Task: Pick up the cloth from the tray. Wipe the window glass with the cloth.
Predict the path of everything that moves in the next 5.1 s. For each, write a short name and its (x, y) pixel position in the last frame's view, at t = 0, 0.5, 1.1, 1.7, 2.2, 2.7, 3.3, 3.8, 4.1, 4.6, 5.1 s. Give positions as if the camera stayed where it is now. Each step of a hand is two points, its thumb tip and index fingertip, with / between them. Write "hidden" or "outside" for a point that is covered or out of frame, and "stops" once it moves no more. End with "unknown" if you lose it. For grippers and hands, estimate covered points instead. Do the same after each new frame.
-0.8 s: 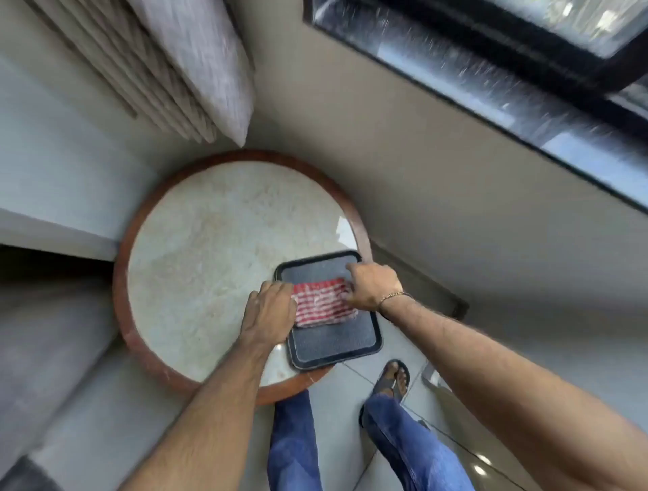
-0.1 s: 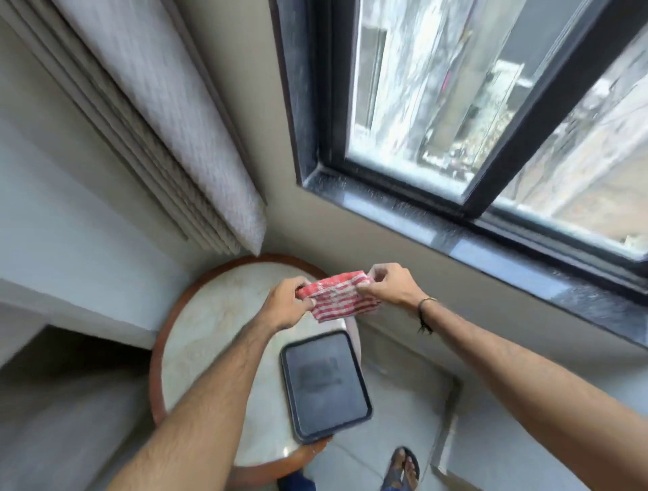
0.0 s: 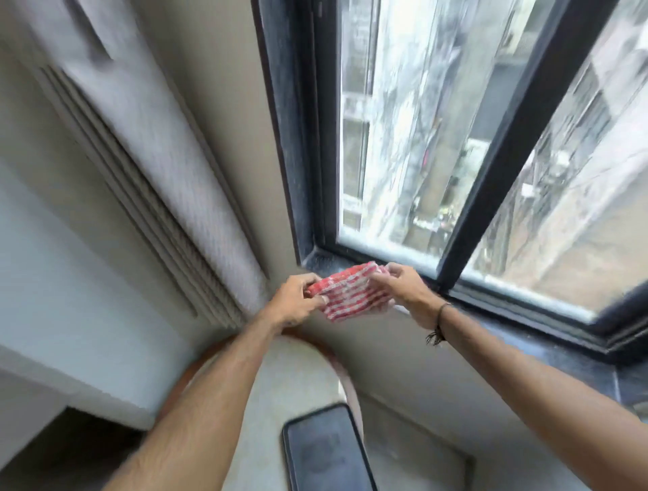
red and white checked cloth: (349, 292) outside outside outside outside hidden outside outside outside outside outside
left hand: (321, 304)/(323, 297) outside outside outside outside unknown
right hand: (367, 282)/(372, 283) outside outside outside outside unknown

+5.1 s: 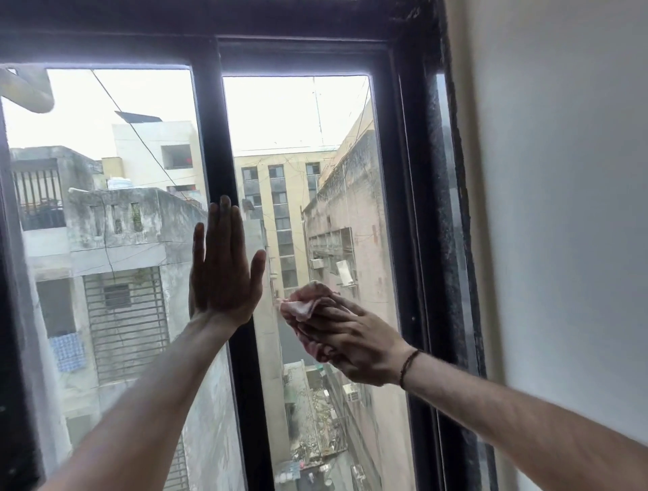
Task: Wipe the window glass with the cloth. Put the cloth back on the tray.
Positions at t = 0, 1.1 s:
red and white checked cloth: (309, 315) outside
right hand: (325, 343)/(299, 309) outside

